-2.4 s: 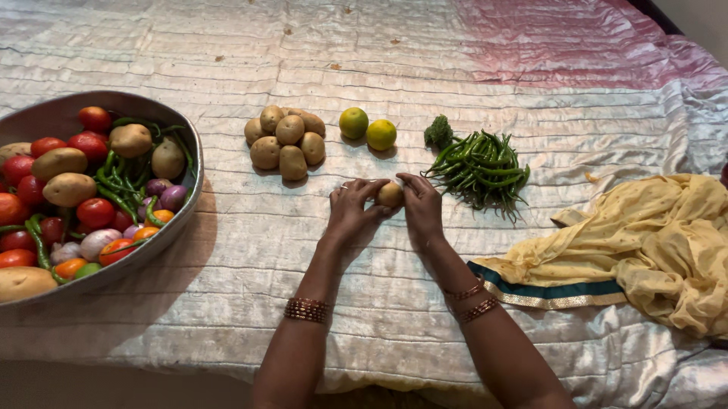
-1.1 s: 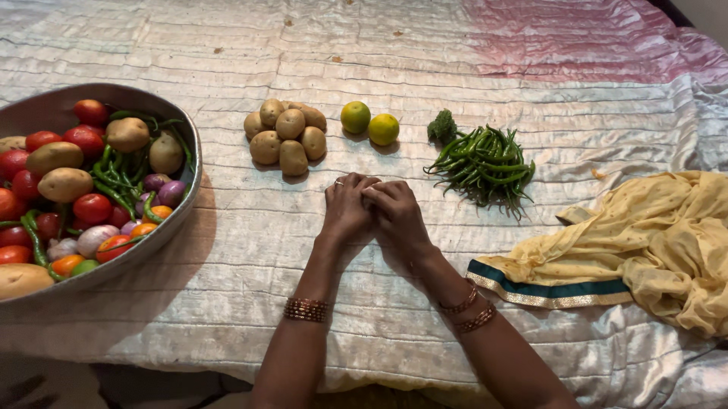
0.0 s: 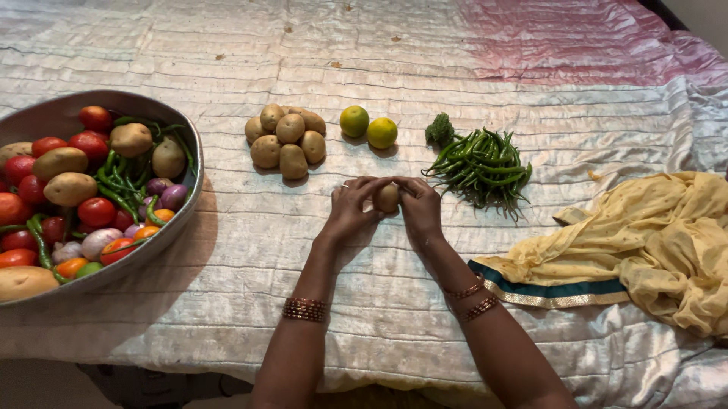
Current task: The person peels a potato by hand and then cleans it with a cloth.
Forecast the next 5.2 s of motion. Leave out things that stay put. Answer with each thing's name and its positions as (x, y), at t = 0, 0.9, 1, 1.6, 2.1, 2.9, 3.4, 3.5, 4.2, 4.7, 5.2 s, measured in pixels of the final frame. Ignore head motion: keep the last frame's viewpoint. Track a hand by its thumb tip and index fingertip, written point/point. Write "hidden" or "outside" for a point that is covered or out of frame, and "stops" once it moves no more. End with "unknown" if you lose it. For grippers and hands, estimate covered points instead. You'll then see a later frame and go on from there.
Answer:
left hand: (389, 218)/(393, 179) (396, 219)/(389, 189) (389, 216)/(387, 192) (393, 226)/(385, 185) (391, 215)/(374, 182) (388, 217)/(387, 183) (383, 217)/(377, 189) (386, 218)/(376, 191) (389, 218)/(387, 187) (383, 217)/(383, 191) (386, 217)/(374, 191)
right hand: (397, 186)/(389, 177) (399, 190)/(392, 180) (390, 193)/(385, 182) (395, 186)/(390, 178) (384, 199)/(378, 190) (391, 188)/(387, 182) (381, 199)/(377, 191) (390, 196)/(386, 188) (393, 190)/(389, 181) (381, 203)/(374, 191) (383, 198)/(380, 190)

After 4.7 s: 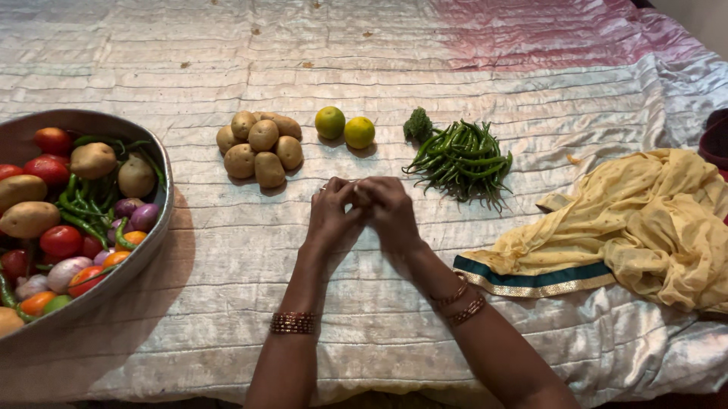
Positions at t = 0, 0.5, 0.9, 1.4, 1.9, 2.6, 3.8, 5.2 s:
left hand: (368, 215)/(366, 188) (372, 215)/(357, 189) (370, 215)/(361, 187) (360, 209)/(356, 184) (369, 214)/(361, 189) (370, 221)/(361, 184) (360, 199)/(357, 170) (376, 222)/(362, 184)
right hand: (364, 201)/(357, 190) (367, 196)/(363, 188) (362, 193)/(359, 185) (353, 208)/(348, 196) (374, 194)/(367, 184) (377, 187)/(369, 178) (352, 211)/(345, 195) (378, 184)/(376, 172)

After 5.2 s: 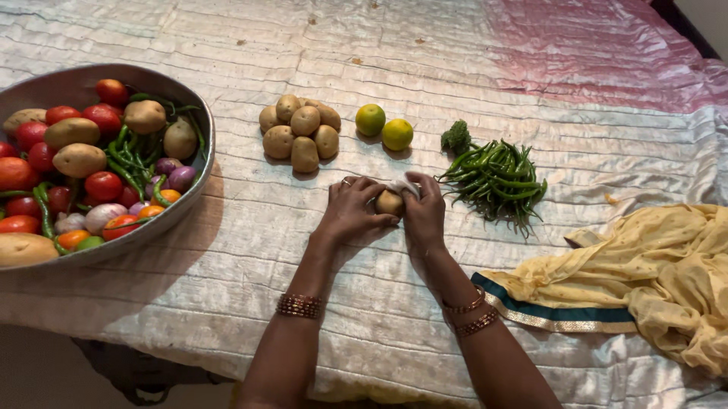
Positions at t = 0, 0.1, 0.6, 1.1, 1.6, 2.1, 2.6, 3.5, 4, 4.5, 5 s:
small brown potato: (389, 203) (384, 201) (392, 198) (385, 190) (388, 200) (388, 198) (385, 192) (388, 187) (387, 189) stops
small white cloth: (407, 187) (406, 187) (399, 186) (374, 194) (391, 188) (391, 187) (384, 184) (395, 186) (400, 187) (388, 188) (394, 187)
left hand: (395, 226)/(387, 188) (389, 223)/(380, 187) (393, 219)/(391, 174) (387, 214)/(381, 177) (386, 222)/(387, 183) (391, 220)/(388, 180) (389, 204)/(383, 180) (378, 210)/(383, 174) (390, 211)/(387, 177) (387, 213)/(389, 179) (394, 217)/(387, 185)
right hand: (403, 190)/(403, 178) (389, 201)/(384, 192) (405, 189)/(401, 181) (376, 214)/(370, 199) (398, 200)/(392, 187) (396, 201)/(390, 186) (386, 202)/(386, 187) (372, 210)/(366, 197) (402, 193)/(395, 180) (386, 206)/(387, 184) (395, 203)/(393, 184)

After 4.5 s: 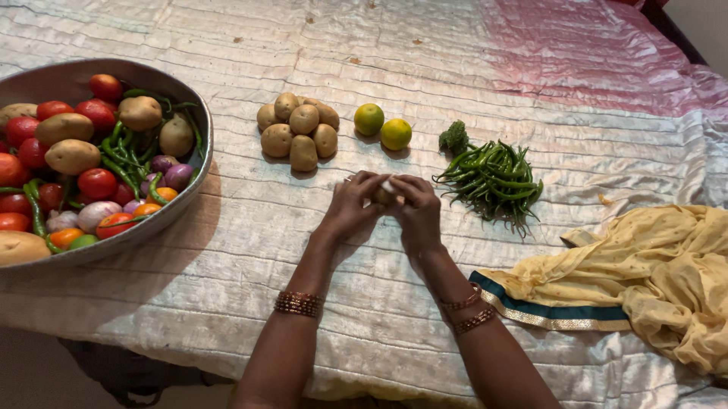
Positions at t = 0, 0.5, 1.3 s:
right hand: (386, 204)/(387, 183) (394, 201)/(393, 182) (408, 193)/(398, 182)

